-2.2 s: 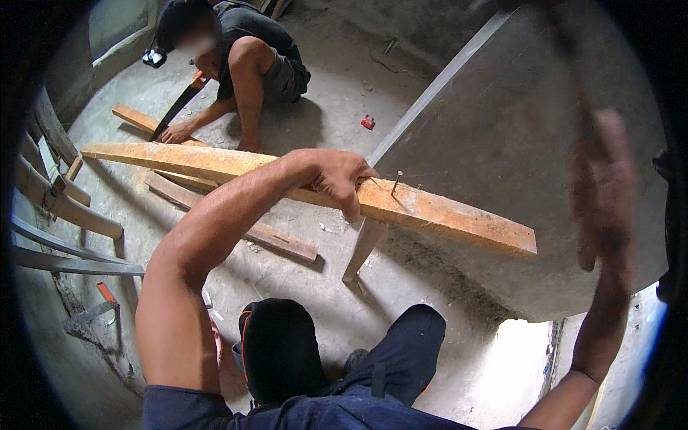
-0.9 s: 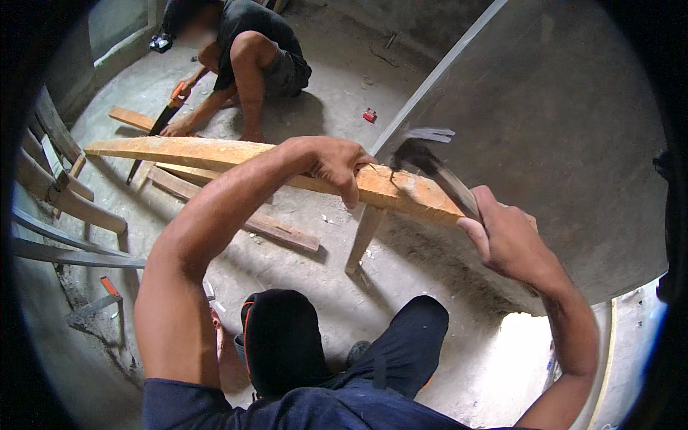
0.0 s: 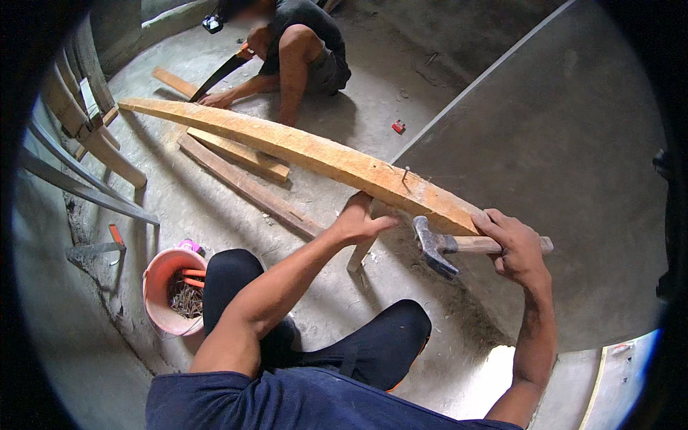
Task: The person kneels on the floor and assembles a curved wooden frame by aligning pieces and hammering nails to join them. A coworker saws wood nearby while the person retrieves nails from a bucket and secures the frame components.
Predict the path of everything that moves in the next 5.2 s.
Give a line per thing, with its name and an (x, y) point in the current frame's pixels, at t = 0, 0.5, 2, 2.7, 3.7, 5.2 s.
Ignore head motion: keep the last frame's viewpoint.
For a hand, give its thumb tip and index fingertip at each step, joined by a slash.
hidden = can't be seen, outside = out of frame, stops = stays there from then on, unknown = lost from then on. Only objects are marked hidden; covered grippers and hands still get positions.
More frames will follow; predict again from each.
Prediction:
claw hammer with wooden handle: (468, 245) (477, 245) (468, 251) (465, 255) (451, 178) (452, 248)
left hand: (393, 223)/(382, 191) (400, 227)/(396, 193) (400, 224)/(390, 185) (393, 211)/(391, 186) (398, 206)/(390, 182) (403, 223)/(395, 185)
right hand: (496, 250)/(477, 217) (505, 250)/(488, 216) (500, 253)/(482, 220) (501, 256)/(480, 223) (481, 205)/(484, 180) (486, 250)/(464, 210)

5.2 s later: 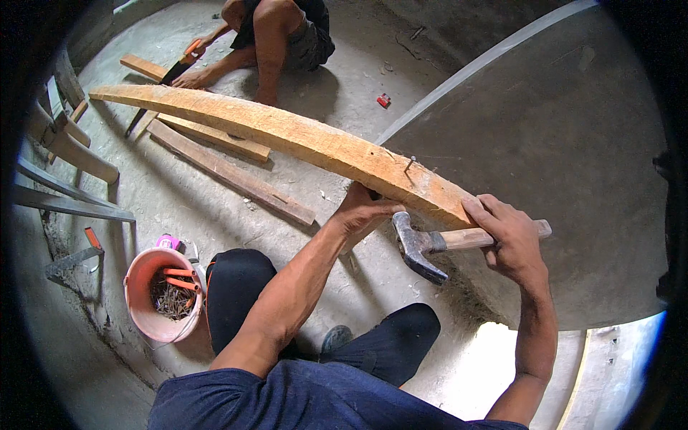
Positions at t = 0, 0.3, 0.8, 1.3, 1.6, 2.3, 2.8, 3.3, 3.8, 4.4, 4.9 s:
long wooden beam: (312, 142) (310, 142) (313, 142) (310, 140) (312, 141) (315, 143) (318, 143) (317, 145) (318, 146) (317, 143) (320, 154)
claw hammer with wooden handle: (454, 240) (455, 240) (453, 241) (462, 227) (537, 130) (475, 167) (514, 159) (499, 205) (466, 223) (483, 206) (574, 211)
left hand: (401, 211)/(390, 167) (399, 212)/(389, 169) (388, 200)/(389, 164) (367, 169)/(377, 154) (364, 172)/(369, 151) (372, 178)/(376, 158) (370, 179)/(373, 154) (400, 214)/(390, 166) (396, 211)/(394, 169) (407, 213)/(401, 169) (396, 211)/(392, 176)
right hand: (489, 242)/(468, 201) (489, 240)/(468, 201) (488, 241)/(466, 203) (493, 230)/(481, 190) (514, 198)/(527, 167) (494, 222)/(505, 202) (525, 215)/(533, 207) (500, 245)/(508, 229) (486, 248)/(496, 232) (493, 243)/(500, 222) (555, 237)/(561, 229)

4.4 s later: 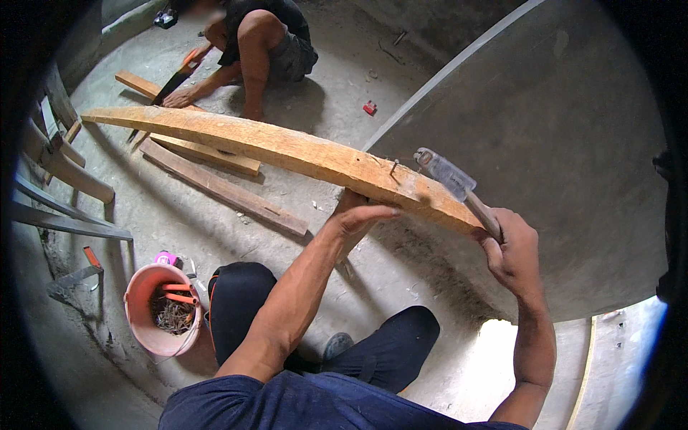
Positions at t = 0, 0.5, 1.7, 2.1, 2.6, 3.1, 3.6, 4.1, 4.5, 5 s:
long wooden beam: (303, 153) (306, 162) (281, 197) (262, 200) (260, 199) (258, 205) (267, 200) (275, 191) (279, 184) (276, 183)
claw hammer with wooden handle: (469, 199) (562, 195) (509, 239) (442, 218) (435, 208) (434, 208) (429, 187) (434, 167) (434, 194) (430, 197)
short wooden leg piece: (355, 236) (357, 234) (368, 212) (363, 207) (358, 202) (357, 206) hidden hidden hidden hidden
left hand: (394, 213)/(387, 171) (384, 212)/(378, 179) (319, 218)/(324, 224) (310, 206)/(319, 224) (314, 204)/(316, 217) (315, 211)/(311, 221) (325, 206)/(317, 218) (327, 193)/(321, 206) (323, 183)/(318, 197) (310, 187)/(312, 196)
right hand: (482, 235)/(487, 213) (545, 223)/(551, 214) (536, 263)/(524, 254) (464, 222)/(440, 216) (452, 206)/(433, 205) (451, 204)/(430, 202) (448, 188)/(428, 184) (452, 172)/(436, 165) (454, 196)/(432, 190) (445, 196)/(423, 194)

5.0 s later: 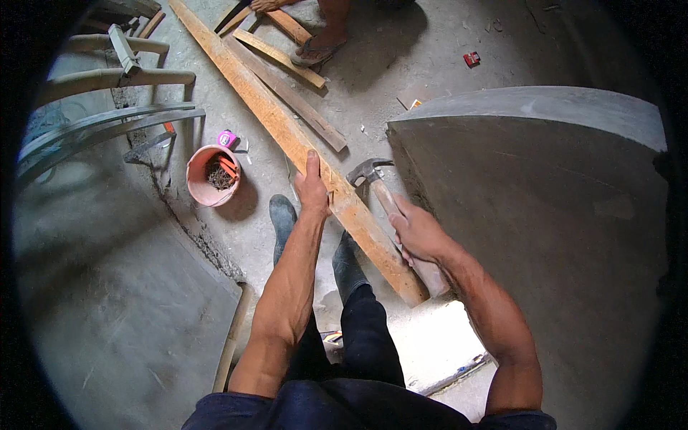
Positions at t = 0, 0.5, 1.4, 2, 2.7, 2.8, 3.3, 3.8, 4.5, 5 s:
long wooden beam: (292, 140) (298, 132) (307, 129) (307, 127) (312, 126) (311, 126) (306, 131) (305, 129) (306, 127) (303, 134)
claw hammer with wooden handle: (390, 207) (400, 204) (422, 205) (399, 197) (421, 126) (609, 236) (629, 264) (627, 274) (393, 203) (396, 201)
left hand: (311, 153)/(321, 152) (312, 143)/(325, 145) (323, 146)/(340, 146) (325, 144)/(341, 142) (331, 143)/(343, 141) (332, 143)/(344, 142) (324, 147)/(339, 143) (324, 149)/(341, 151) (323, 147)/(332, 146) (318, 154)/(328, 149)
right hand: (395, 217)/(394, 199) (406, 217)/(406, 192) (426, 242)/(427, 219) (422, 227)/(428, 216) (435, 206)/(441, 184) (479, 263)/(476, 226) (515, 279)/(508, 236) (495, 286)/(490, 243) (413, 233)/(418, 219) (417, 234)/(424, 221)

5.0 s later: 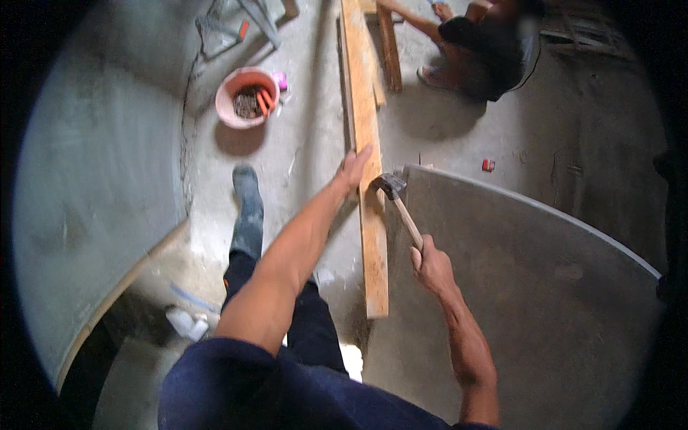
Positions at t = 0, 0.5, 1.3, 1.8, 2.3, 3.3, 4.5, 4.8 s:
long wooden beam: (365, 124) (301, 143) (272, 148) (277, 150) (276, 152) (267, 149) (274, 148) (275, 147)
claw hammer with wooden handle: (406, 217) (380, 258) (329, 231) (317, 228) (299, 230) (395, 268) (300, 231) (331, 223)
short wooden leg piece: hidden (342, 197) (318, 196) (330, 196) (326, 195) (313, 197) (318, 200) (315, 204)
left hand: (368, 145)/(369, 149) (305, 183)/(298, 187) (282, 203)/(266, 190) (287, 202)/(273, 191) (285, 203)/(276, 193) (267, 191)/(262, 193) (274, 195)/(271, 196) (275, 199)/(269, 203)
right hand: (409, 250)/(417, 244) (365, 279)/(367, 273) (318, 247)/(320, 249) (314, 245)/(316, 249) (294, 247)/(301, 250) (360, 261)/(352, 257) (299, 242)/(303, 246) (317, 242)/(318, 245)

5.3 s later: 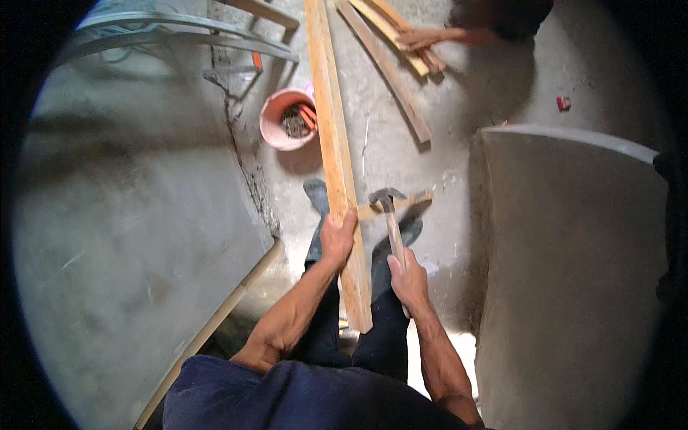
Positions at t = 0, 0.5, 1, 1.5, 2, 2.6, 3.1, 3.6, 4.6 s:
long wooden beam: (337, 159) (384, 104) (381, 75) (352, 213) (373, 252) (366, 168) (367, 125) (370, 224) (453, 270)
claw hammer with wooden handle: (394, 234) (409, 134) (427, 148) (414, 318) (419, 349) (438, 346) (373, 164) (365, 203) (466, 307)
short wooden leg piece: (400, 204) hidden hidden hidden hidden hidden hidden (453, 359) (491, 383)
left hand: (353, 214)/(345, 218) (420, 230)/(402, 204) (321, 151)/(324, 153) (295, 56)/(318, 67) (338, 146)/(355, 154) (383, 191)/(392, 197) (397, 230)/(403, 229) (258, 29)/(264, 38) (399, 96)/(410, 102)
right hand: (392, 262)/(402, 259) (392, 128)/(402, 135) (410, 148)/(422, 158) (385, 332)/(397, 323) (407, 351)/(412, 345) (429, 330)/(435, 329) (356, 178)/(379, 152) (328, 193)/(353, 135) (445, 305)/(467, 272)

